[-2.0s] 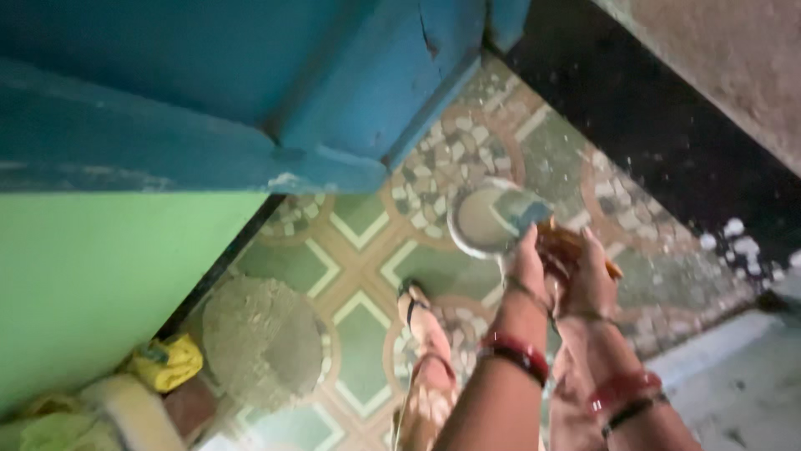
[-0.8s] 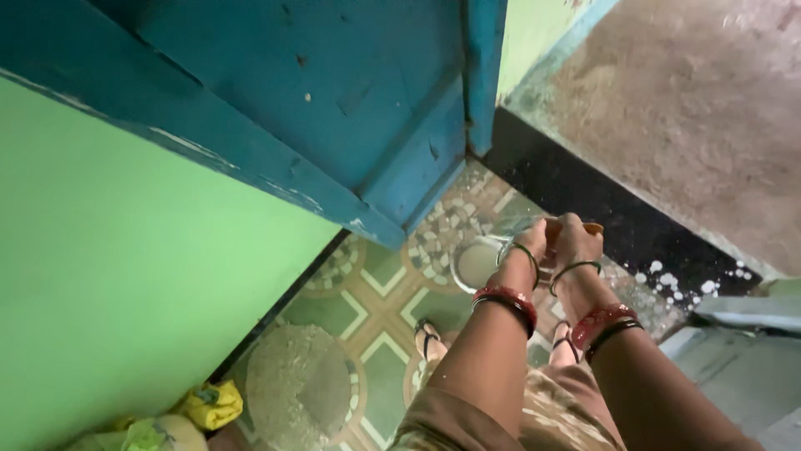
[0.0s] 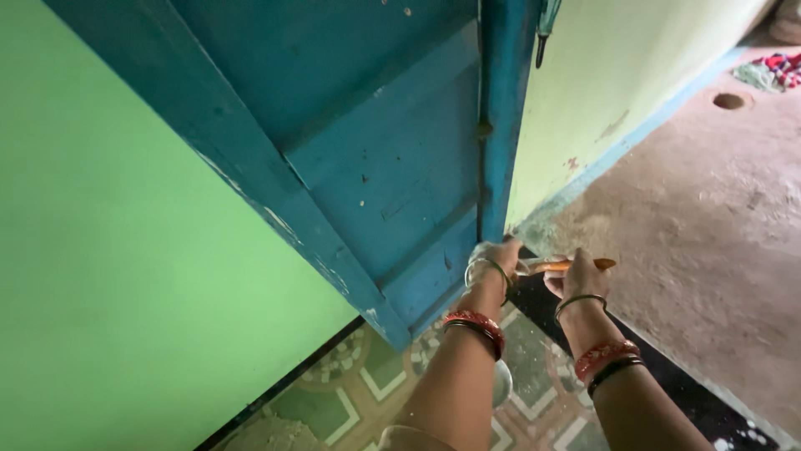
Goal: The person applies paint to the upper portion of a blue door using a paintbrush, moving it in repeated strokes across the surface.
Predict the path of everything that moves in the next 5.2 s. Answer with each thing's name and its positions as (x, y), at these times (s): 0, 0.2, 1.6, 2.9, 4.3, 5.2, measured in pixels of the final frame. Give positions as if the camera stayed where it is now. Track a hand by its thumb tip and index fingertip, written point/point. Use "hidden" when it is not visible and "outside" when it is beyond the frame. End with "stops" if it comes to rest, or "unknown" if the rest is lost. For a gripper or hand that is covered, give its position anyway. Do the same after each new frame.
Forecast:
orange-handled paintbrush: (543, 266) (541, 251) (425, 75) (415, 55) (380, 31) (402, 14)
left hand: (517, 240)/(521, 266) (502, 224)/(512, 243) (250, 76)/(111, 107) (254, 100)/(167, 152) (245, 101)/(155, 150) (238, 106)/(169, 157)
right hand: (580, 249)/(568, 256) (579, 237)/(561, 243) (458, 64)/(444, 70) (444, 41)/(429, 50) (410, 31)/(392, 27) (424, 13)/(410, 5)

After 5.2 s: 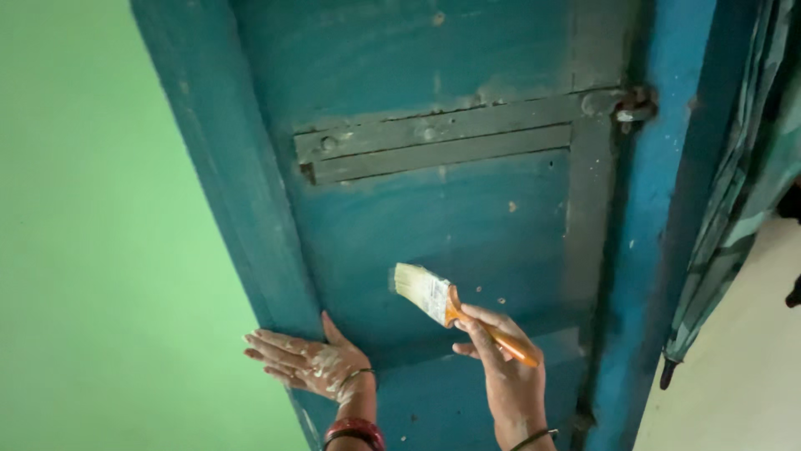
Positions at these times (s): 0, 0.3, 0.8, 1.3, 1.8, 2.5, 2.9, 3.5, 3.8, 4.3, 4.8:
orange-handled paintbrush: (456, 309) (563, 279) (587, 280) (390, 336) (568, 282) (372, 355) (492, 314) (598, 302) (466, 325) (483, 310) (584, 290)
right hand: (472, 318)/(468, 303) (592, 287)/(582, 283) (597, 299)/(590, 294) (396, 376)/(386, 357) (598, 296)/(585, 288) (377, 399)/(371, 377) (518, 332)/(512, 317) (596, 326)/(596, 313) (456, 361)/(459, 345) (492, 340)/(489, 329) (577, 313)/(578, 302)

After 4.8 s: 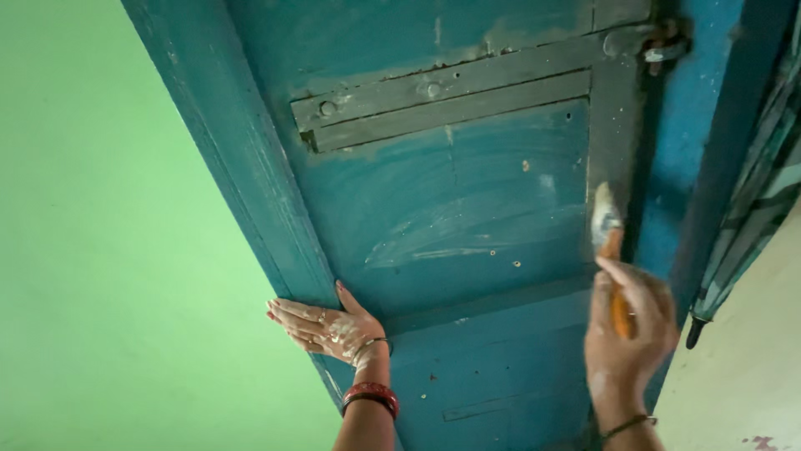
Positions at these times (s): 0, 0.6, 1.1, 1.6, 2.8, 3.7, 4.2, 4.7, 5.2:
orange-handled paintbrush: (611, 251) (399, 302) (549, 271) (538, 289) (587, 296) (450, 337) (619, 305) (457, 330) (509, 323)
right hand: (601, 275)/(603, 263) (405, 340)/(399, 325) (557, 294)/(554, 275) (525, 314)/(522, 310) (588, 313)/(576, 306) (451, 367)/(439, 359) (616, 315)/(605, 307) (448, 358)/(441, 353) (520, 334)/(510, 326)

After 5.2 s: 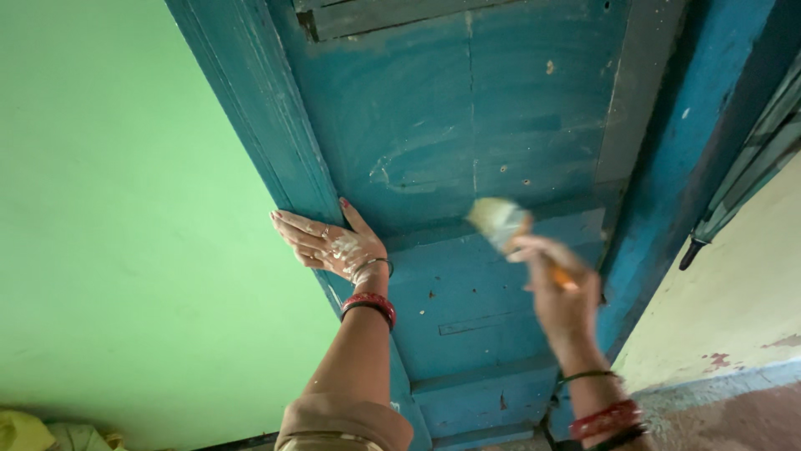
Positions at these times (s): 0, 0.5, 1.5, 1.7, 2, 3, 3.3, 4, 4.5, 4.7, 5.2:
orange-handled paintbrush: (521, 238) (538, 221) (613, 213) (513, 230) (436, 259) (557, 226) (650, 208) (649, 213) (619, 225) (645, 207) (604, 222)
left hand: (342, 199)/(274, 214) (340, 202)/(270, 216) (339, 205)/(269, 220) (339, 206)/(270, 222) (339, 209)/(270, 223) (330, 206)/(272, 224) (332, 207)/(265, 223) (336, 210)/(277, 228) (334, 209)/(282, 230) (332, 210)/(284, 231) (337, 207)/(268, 223)
right hand: (532, 248)/(521, 241) (523, 244)/(519, 230) (589, 237)/(584, 228) (500, 261)/(495, 252) (439, 289)/(434, 284) (562, 241)/(548, 239) (637, 220)/(620, 213) (641, 217)/(628, 210) (627, 231)/(609, 232) (638, 217)/(628, 207) (592, 239)/(589, 225)

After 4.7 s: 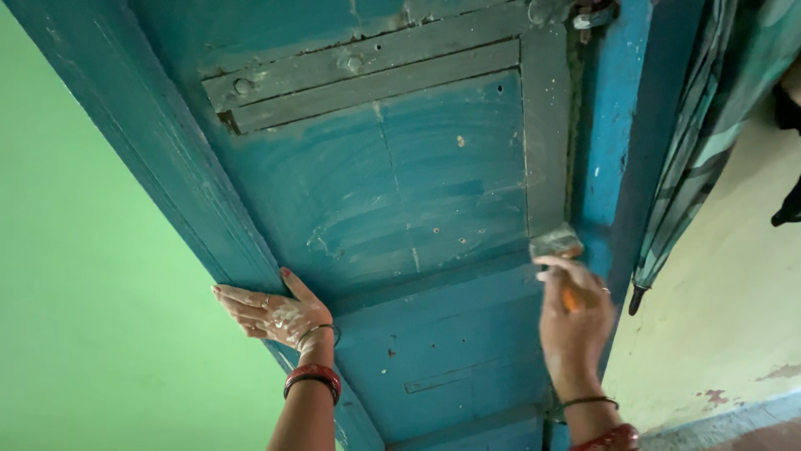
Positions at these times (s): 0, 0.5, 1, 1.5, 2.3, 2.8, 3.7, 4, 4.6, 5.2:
orange-handled paintbrush: (562, 261) (522, 277) (452, 278) (554, 234) (356, 289) (527, 231) (330, 322) (461, 275) (472, 293) (441, 304)
left hand: (288, 272)/(242, 295) (287, 271)/(216, 292) stops
right hand: (556, 270)/(548, 261) (513, 294)/(510, 281) (453, 304)/(447, 296) (544, 238)/(534, 234) (360, 328)/(351, 320) (532, 253)/(531, 230) (336, 350)/(324, 332) (470, 296)/(463, 282) (467, 310)/(463, 298) (444, 317)/(439, 305)

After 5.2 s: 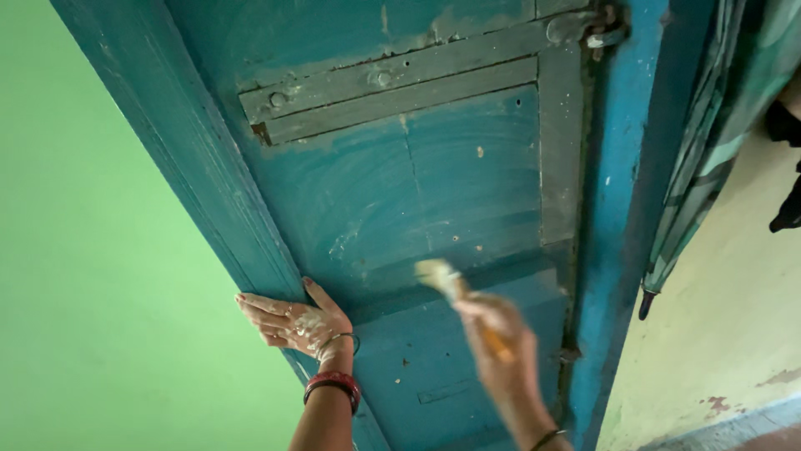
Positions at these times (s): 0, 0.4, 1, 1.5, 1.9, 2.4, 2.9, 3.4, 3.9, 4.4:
orange-handled paintbrush: (466, 302) (601, 275) (395, 334) (568, 278) (471, 293) (524, 283) (594, 242) (550, 173) (380, 198) (326, 293)
right hand: (469, 314)/(464, 303) (605, 280)/(599, 271) (403, 329)/(392, 331) (585, 270)/(577, 274) (462, 294)/(465, 296) (532, 276)/(525, 279) (602, 233)/(596, 234) (542, 182)/(535, 178) (381, 226)/(372, 221) (334, 320)/(329, 318)

